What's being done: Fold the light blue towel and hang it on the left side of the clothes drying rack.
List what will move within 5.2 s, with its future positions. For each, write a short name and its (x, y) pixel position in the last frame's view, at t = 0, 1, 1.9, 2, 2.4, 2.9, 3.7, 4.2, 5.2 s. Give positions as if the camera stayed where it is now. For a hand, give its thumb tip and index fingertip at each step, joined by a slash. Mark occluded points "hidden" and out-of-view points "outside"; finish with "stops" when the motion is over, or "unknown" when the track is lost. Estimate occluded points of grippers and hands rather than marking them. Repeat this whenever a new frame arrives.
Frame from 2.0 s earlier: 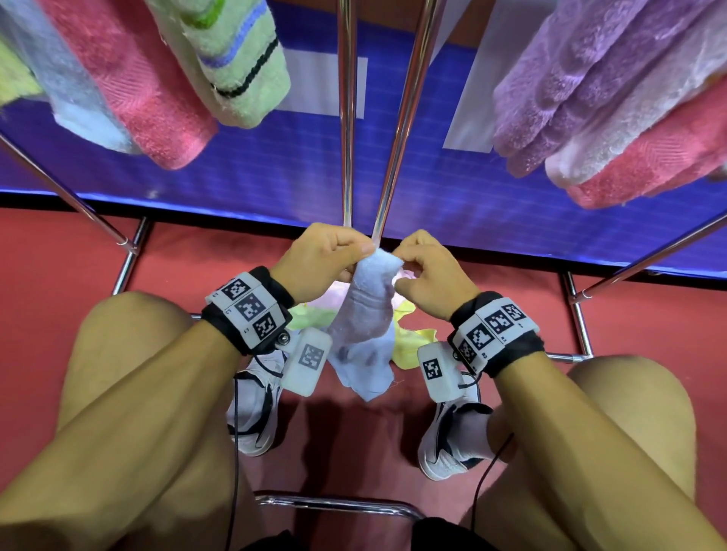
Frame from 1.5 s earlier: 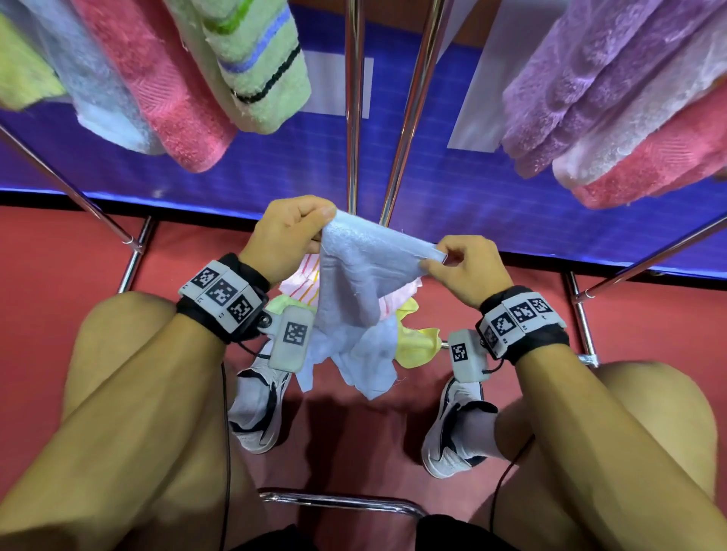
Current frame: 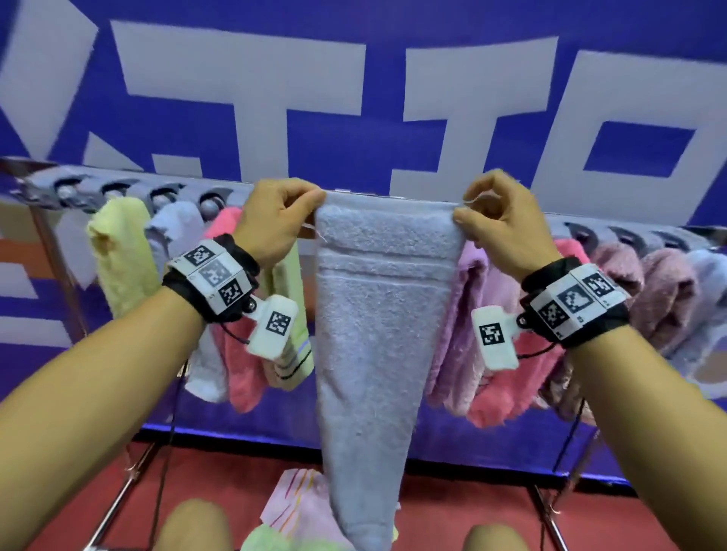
light blue towel: (375, 352) (368, 325) (354, 332) (359, 334) (370, 340) (345, 341) (370, 296) (347, 280) (332, 301)
left hand: (319, 192)/(329, 204) (376, 166)/(380, 183) (371, 203)/(387, 214) (375, 214)/(387, 215) (368, 195)/(373, 201) (369, 185)/(375, 194) (375, 278)/(356, 300) (385, 228)/(370, 257) (329, 265)/(326, 280)
right hand: (457, 214)/(468, 206) (384, 181)/(386, 184) (368, 210)/(379, 210) (367, 211)/(379, 212) (372, 216)/(389, 212) (363, 207)/(378, 174) (447, 145)/(462, 158) (422, 231)/(432, 241) (401, 280)/(406, 280)

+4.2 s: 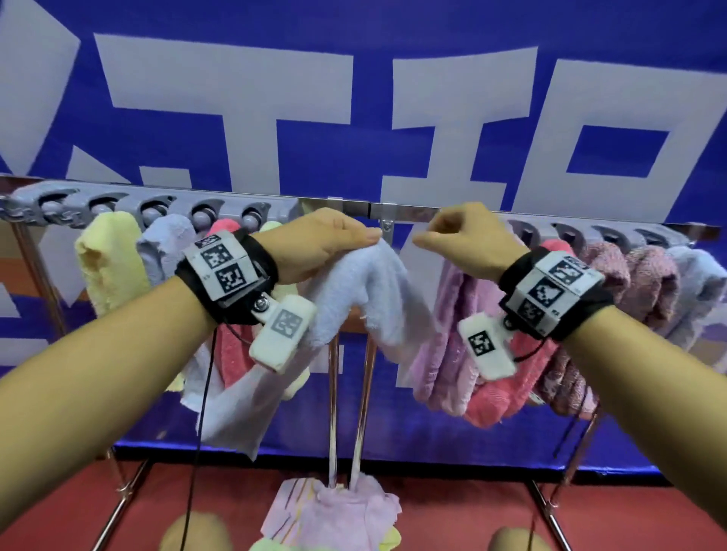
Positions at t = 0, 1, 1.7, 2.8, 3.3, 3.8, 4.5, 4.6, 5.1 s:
light blue towel: (346, 290) (332, 311) (312, 328) (255, 346) (180, 337) (81, 327) (23, 276) (37, 278) (60, 285)
left hand: (383, 237)/(368, 266) (327, 275)/(326, 290) (310, 287)/(298, 295) (269, 275)/(263, 274) (191, 260)/(201, 254) (42, 235)/(44, 215) (6, 196)/(21, 182) (18, 193)/(39, 183) (38, 199)/(53, 192)
right hand: (418, 239)/(427, 248) (399, 287)/(404, 287) (325, 279)/(327, 287) (266, 281)/(273, 280) (196, 262)/(204, 262) (97, 248)/(91, 230) (58, 213)/(35, 214) (69, 210)/(49, 212) (100, 222)/(90, 227)

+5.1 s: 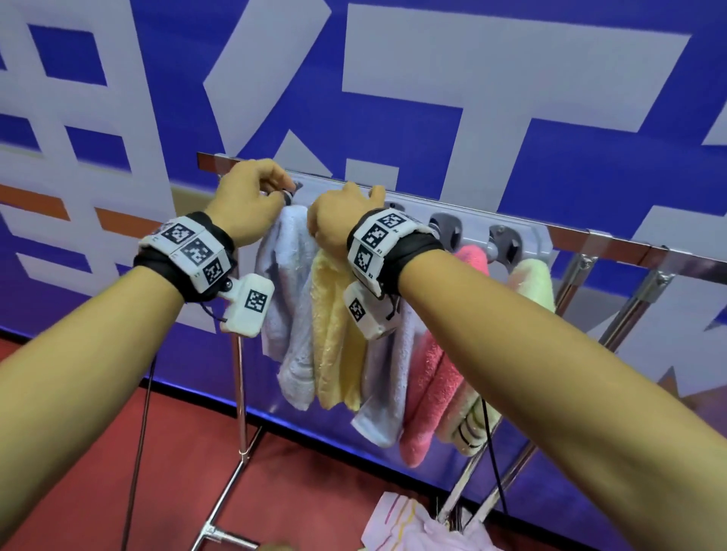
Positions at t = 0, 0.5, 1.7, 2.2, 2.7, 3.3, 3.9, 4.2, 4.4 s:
light blue towel: (291, 298) (278, 317) (289, 319) (280, 311) (294, 294) (298, 299) stops
left hand: (277, 196)/(294, 190) (286, 266)/(281, 202) (266, 264)/(296, 230) (300, 231)/(292, 204) (301, 192)/(301, 194) (299, 215)/(286, 225) (391, 232)/(361, 176) (508, 279)/(489, 206) (604, 308)/(603, 227)
right hand: (328, 229)/(312, 230) (270, 271)/(291, 215) (303, 256)/(303, 260) (308, 249)/(310, 245) (368, 223)/(364, 220) (353, 230)/(351, 236) (406, 255)/(414, 216) (521, 304)/(525, 224) (606, 330)/(616, 242)

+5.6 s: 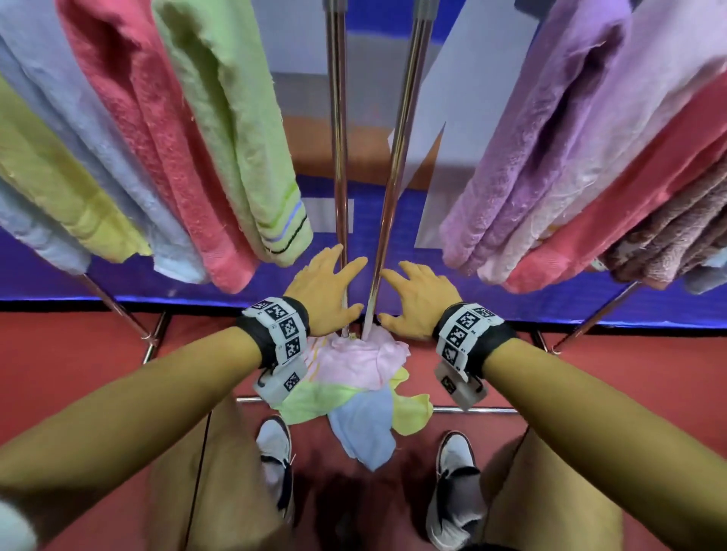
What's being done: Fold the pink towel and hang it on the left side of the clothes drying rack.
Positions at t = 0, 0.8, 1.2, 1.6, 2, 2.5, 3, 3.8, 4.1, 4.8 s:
light pink towel with striped ends: (354, 360) (354, 360) (354, 360) (366, 363) (361, 351) (368, 359) (376, 370) (365, 366) (364, 361) (365, 356)
left hand: (361, 304)/(360, 254) (341, 315)/(326, 297) (347, 318)/(333, 306) (334, 331)/(326, 326) (345, 323)/(345, 322) (381, 343)/(384, 346) (364, 346)/(381, 335) (377, 352)/(377, 318) (385, 335)/(368, 336) (369, 305)/(370, 310)
right hand: (380, 316)/(385, 270) (373, 371)/(379, 358) (362, 385)/(367, 382) (363, 387)/(371, 380) (365, 361)/(372, 351) (373, 348)/(373, 337) (392, 347)/(383, 335) (376, 334)/(386, 325) (382, 327)/(389, 315) (381, 326)/(383, 336)

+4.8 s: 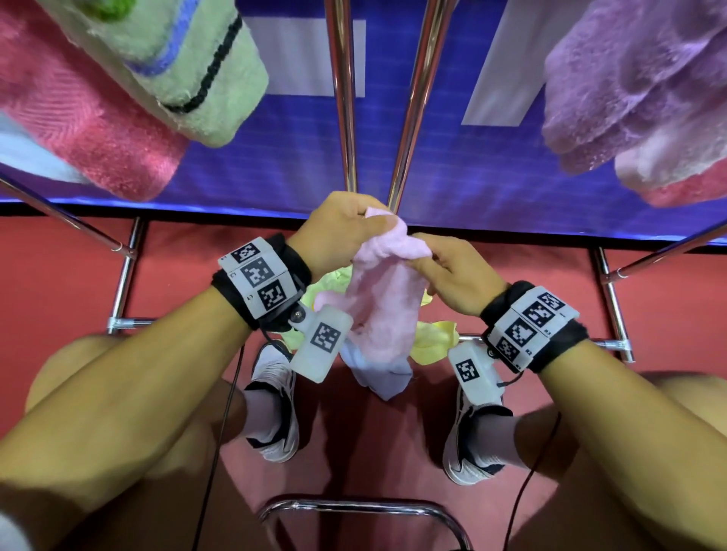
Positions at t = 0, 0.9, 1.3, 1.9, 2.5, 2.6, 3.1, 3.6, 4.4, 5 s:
light pink towel with striped ends: (381, 290) (355, 246) (369, 244) (403, 272) (400, 275) (400, 275) (398, 279) (398, 276) (406, 261) (364, 250)
left hand: (389, 219)/(391, 228) (295, 146)/(302, 146) (316, 176)/(328, 176) (418, 216)/(423, 206) (420, 220)/(428, 210) (421, 221)/(429, 212) (425, 223)/(429, 212) (418, 238)/(418, 214) (411, 204)/(412, 194) (330, 165)/(326, 161)
right hand: (406, 254)/(409, 268) (444, 258)/(456, 261) (459, 237)/(459, 225) (427, 248)/(424, 224) (427, 224)/(434, 231) (426, 224)/(431, 231) (428, 224)/(433, 234) (424, 224)/(425, 235) (436, 248)/(453, 258) (459, 216)/(465, 226)

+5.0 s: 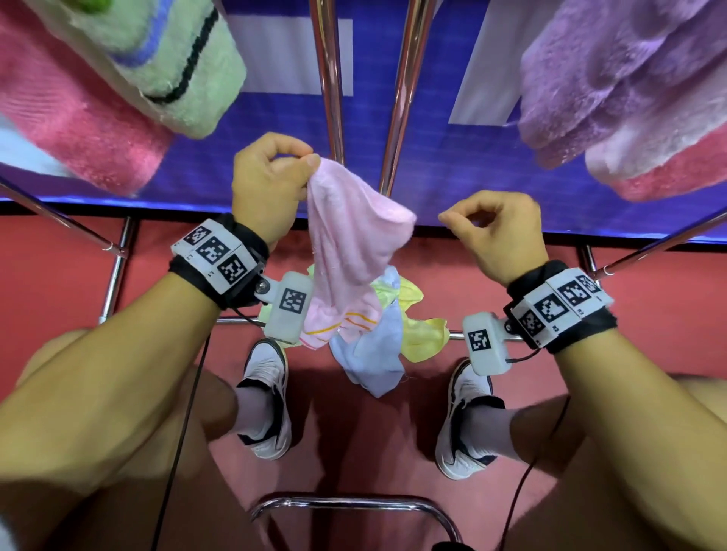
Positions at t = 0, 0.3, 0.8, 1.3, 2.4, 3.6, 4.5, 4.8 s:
light pink towel with striped ends: (350, 244) (349, 274) (352, 293) (344, 244) (385, 224) hidden hidden hidden
left hand: (316, 161)/(313, 157) (370, 193)/(363, 185) (369, 225)/(367, 214) (303, 163)/(299, 156) unknown
right hand: (444, 211)/(450, 222) (401, 260)/(414, 212) (378, 280)/(366, 253) (415, 220)/(430, 230) unknown

